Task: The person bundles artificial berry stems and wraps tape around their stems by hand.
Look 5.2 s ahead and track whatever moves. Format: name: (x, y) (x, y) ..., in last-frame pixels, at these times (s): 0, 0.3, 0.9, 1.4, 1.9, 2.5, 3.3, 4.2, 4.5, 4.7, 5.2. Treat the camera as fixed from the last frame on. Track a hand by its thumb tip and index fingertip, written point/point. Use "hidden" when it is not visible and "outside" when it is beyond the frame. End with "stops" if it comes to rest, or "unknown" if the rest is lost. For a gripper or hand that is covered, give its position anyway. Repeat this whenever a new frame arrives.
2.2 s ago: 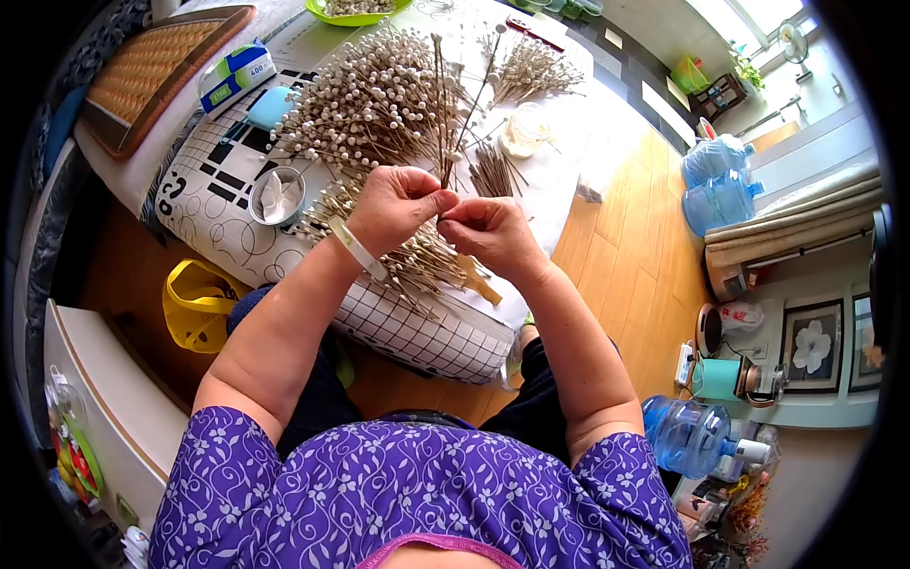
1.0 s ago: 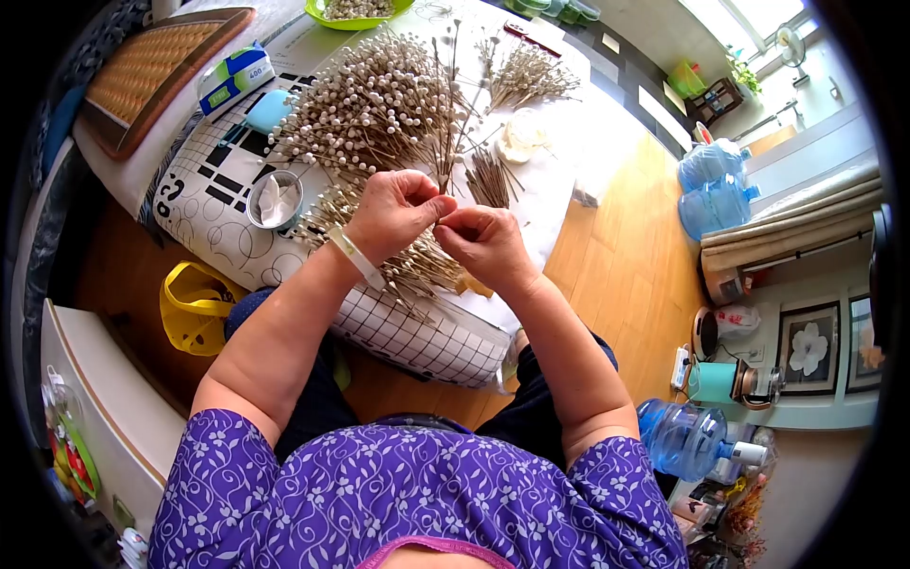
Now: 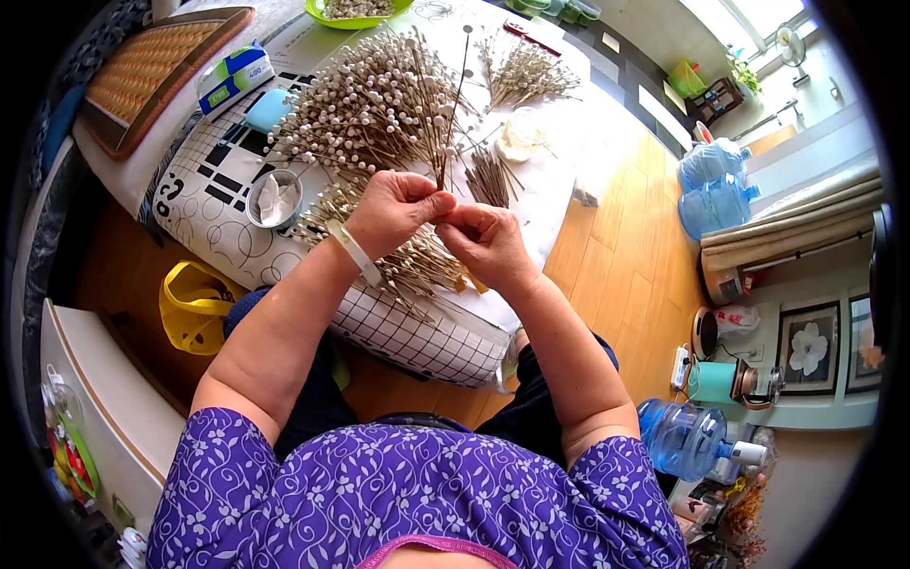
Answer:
bundle of white berry stems: (445, 125) (445, 120) (434, 116) (456, 128) (447, 116) (453, 117) (453, 122) (451, 118) (442, 127) (444, 128) (477, 131)
strip of tan floral tape: (471, 280) (466, 278) (469, 259) (489, 291) hidden hidden hidden hidden hidden (475, 257) (465, 256)
left hand: (449, 200)/(448, 208) (449, 205)/(440, 211) (442, 198)/(439, 213) (452, 214)/(446, 223) (451, 201)/(449, 207) (450, 202)/(451, 206) (455, 207)/(453, 210) (452, 214)/(453, 219) (455, 211)/(455, 220) (457, 210)/(459, 220) (463, 227)/(461, 236)
right hand: (444, 230)/(444, 229) (441, 234)/(446, 237) (464, 245)/(469, 249) (443, 247)/(442, 235) (445, 237)/(444, 236) (447, 237)/(448, 237) (448, 233)/(449, 236) (453, 228)/(456, 231) (455, 229)/(458, 234) (483, 210)/(483, 221) (461, 200)/(460, 212)

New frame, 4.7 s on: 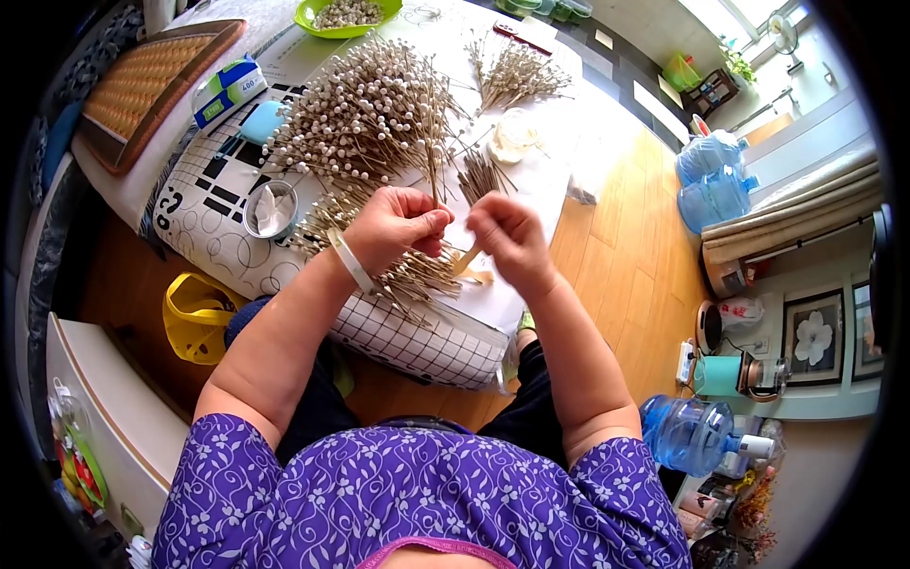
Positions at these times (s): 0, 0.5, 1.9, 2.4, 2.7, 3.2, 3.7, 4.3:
bundle of white berry stems: (431, 134) (463, 135) (408, 138) (390, 131) (389, 143) stops
strip of tan floral tape: (466, 260) (456, 259) (546, 219) (561, 194) hidden hidden hidden hidden
left hand: (446, 214)/(450, 224) (454, 231)/(453, 240) (430, 194)/(434, 205) (417, 182)/(425, 195) stops
right hand: (472, 213)/(473, 223) (451, 204)/(450, 216) (550, 155)/(555, 157) (560, 154)/(561, 147) (474, 235)/(475, 234) (461, 231)/(462, 230) stops

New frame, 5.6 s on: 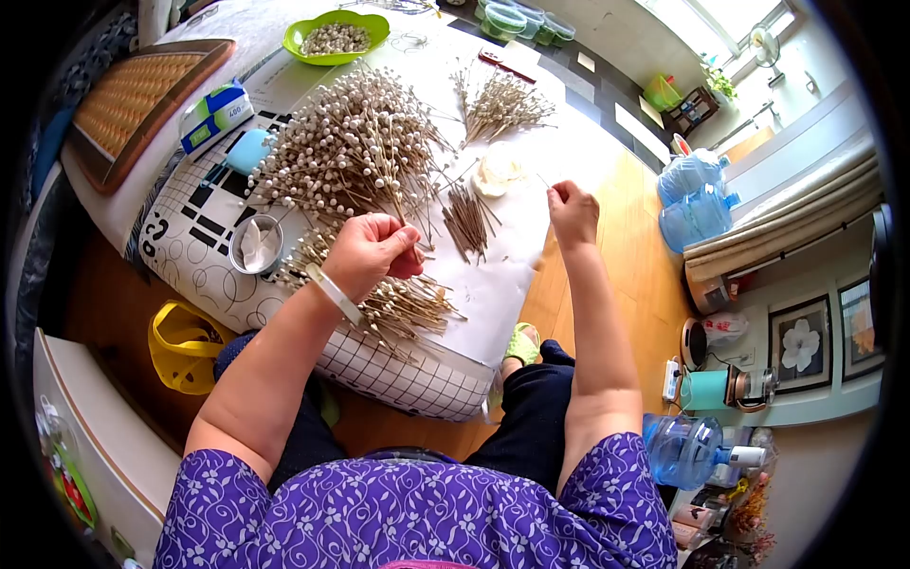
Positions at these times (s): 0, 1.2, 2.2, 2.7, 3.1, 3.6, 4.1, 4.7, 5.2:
bundle of white berry stems: (390, 174) (449, 178) (471, 176) (498, 194) (461, 137) (498, 101) hidden hidden hidden
strip of tan floral tape: hidden (454, 307) (461, 309) (476, 300) (428, 267) (430, 258) (434, 270) (456, 286) (460, 335)
left hand: (415, 229)/(415, 243) (444, 277)/(446, 287) (454, 287)/(455, 297) (457, 300)/(459, 290) (452, 299)/(456, 292) (458, 310)/(461, 307) (461, 310)/(469, 325) (431, 277)/(438, 261) (440, 278)/(439, 284)
right hand: (552, 188)/(552, 192) (439, 248)/(438, 257) (444, 253)/(448, 263) (476, 230)/(463, 248) (449, 179)/(435, 199) (538, 94)/(532, 101) (446, 292)/(437, 299) (457, 290)/(462, 307) (442, 295)/(439, 295)

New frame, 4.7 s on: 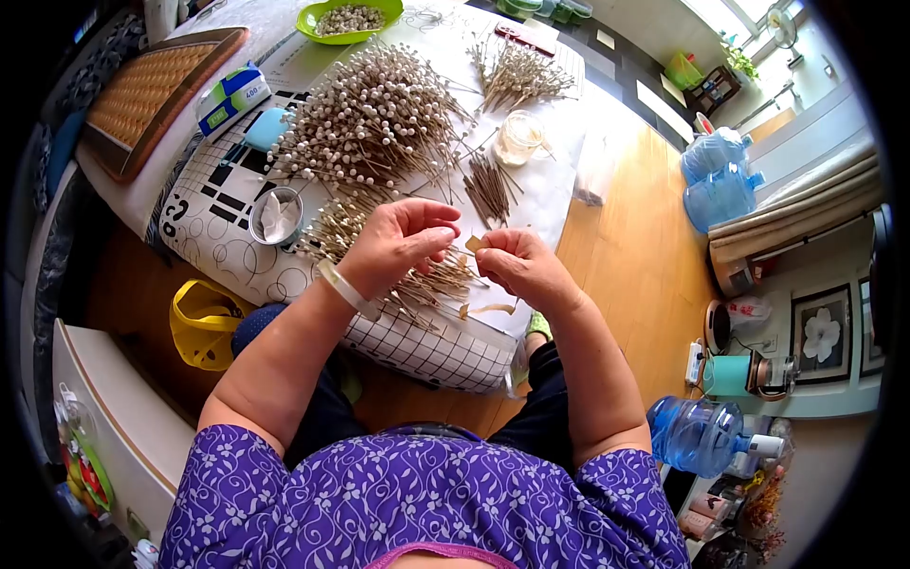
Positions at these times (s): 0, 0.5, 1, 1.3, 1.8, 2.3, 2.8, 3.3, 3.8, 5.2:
strip of tan floral tape: (476, 249) (481, 298) (483, 297) (482, 298) (493, 290) (447, 300) (457, 315) (450, 325) (446, 333) hidden
small bunch of white berry stems: hidden hidden hidden hidden hidden hidden hidden hidden (479, 142) (519, 268)
left hand: (450, 238)/(458, 223) (460, 241)/(459, 248) (458, 243)/(458, 249) (459, 248)/(454, 251) (481, 280)/(479, 211) (463, 271)/(472, 213) (480, 279)/(481, 283) (483, 285)/(483, 293) (488, 287)/(487, 292) (492, 351)/(496, 352)
right hand: (477, 252)/(483, 270) (462, 257)/(460, 259) (464, 248)/(464, 259) (476, 254)/(475, 269) (484, 259)/(477, 248) (454, 244)/(453, 231) (475, 181)/(473, 178) (455, 173)/(466, 172) (507, 188)/(521, 189) (456, 248)/(458, 240)

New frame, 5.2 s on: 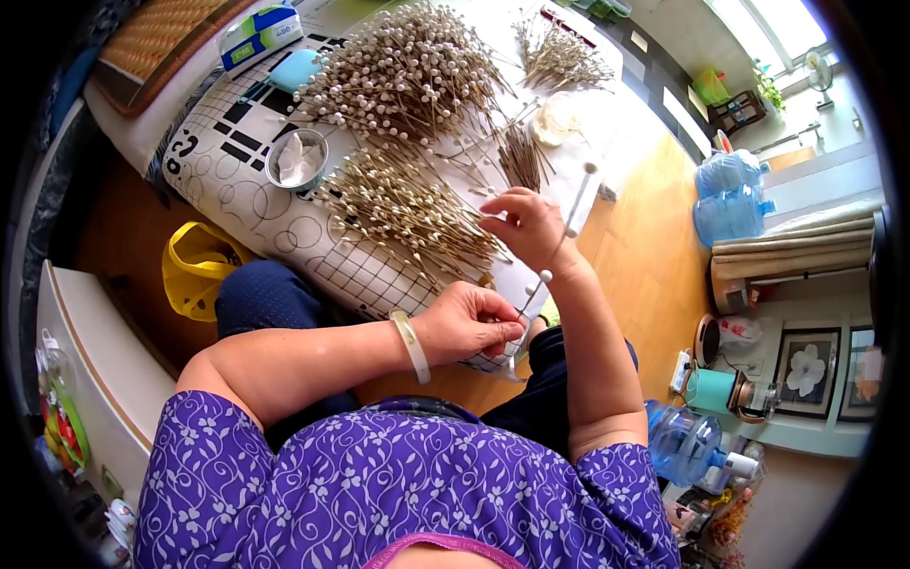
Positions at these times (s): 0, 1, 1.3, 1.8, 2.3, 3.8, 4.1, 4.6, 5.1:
strip of tan floral tape: hidden hidden hidden hidden hidden (493, 277) (496, 275) (478, 252) (483, 243)
small bunch of white berry stems: (556, 248) (577, 253) (577, 251) (579, 246) (578, 241) (532, 168) (512, 163) (469, 102) (487, 126)
left hand: (518, 329)/(521, 330) (525, 336)/(526, 337) (528, 336)/(528, 337) (527, 334)/(528, 335) (527, 326)/(529, 325) (511, 230)/(512, 237) (506, 226)/(509, 231) (466, 172)/(464, 177) (482, 189)/(480, 197)
right hand: (490, 218)/(492, 210) (516, 224)/(516, 224) (515, 223)/(517, 223) (515, 229)/(519, 226) (519, 237)/(523, 241) (527, 208)/(521, 211) (522, 201)/(509, 200) (496, 171)/(511, 181) (525, 186)/(523, 197)

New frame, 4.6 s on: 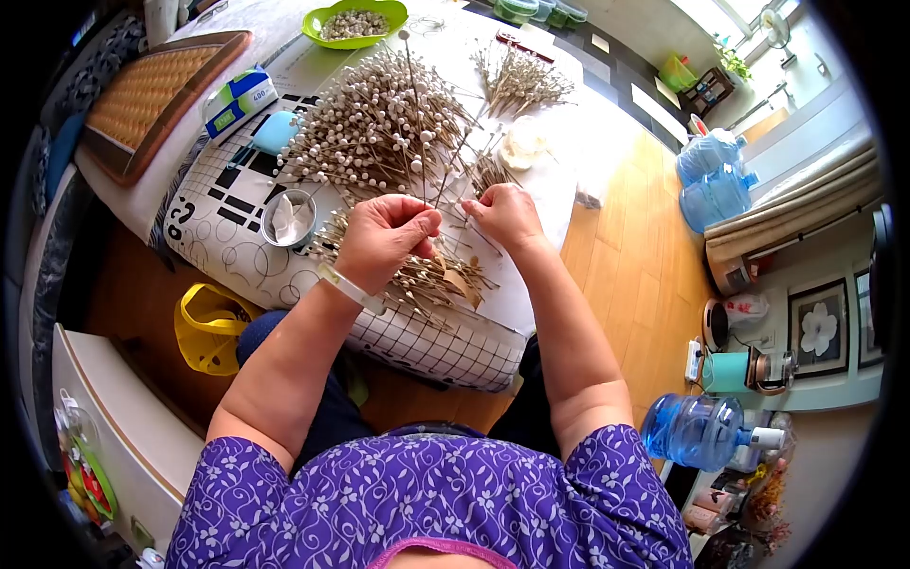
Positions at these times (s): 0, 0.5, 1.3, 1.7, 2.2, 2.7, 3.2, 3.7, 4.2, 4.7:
strip of tan floral tape: (458, 283) (463, 274) (474, 294) (475, 296) (477, 292) (477, 293) (480, 301) (475, 301) (474, 282) (466, 286)
small bunch of white berry stems: (429, 149) (450, 168) (501, 177) (507, 181) (506, 176) (529, 183) (533, 184) (521, 181) (489, 163) (479, 150)
left hand: (436, 214)/(436, 218) (454, 226)/(454, 233) (487, 252)/(487, 259) (489, 257)/(492, 262) (491, 254)/(491, 266) (490, 260)/(491, 268) (493, 245)/(497, 239) (487, 252)/(491, 249) (471, 233)/(472, 237) (463, 225)/(463, 231)
right hand: (470, 204)/(486, 210) (496, 215)/(496, 225) (511, 209)/(505, 213) (507, 213)/(504, 217) (500, 219)/(497, 220) (500, 220)/(502, 231) (509, 214)/(517, 231) (488, 221)/(493, 232) (529, 195)/(520, 190) (498, 218)/(505, 222)

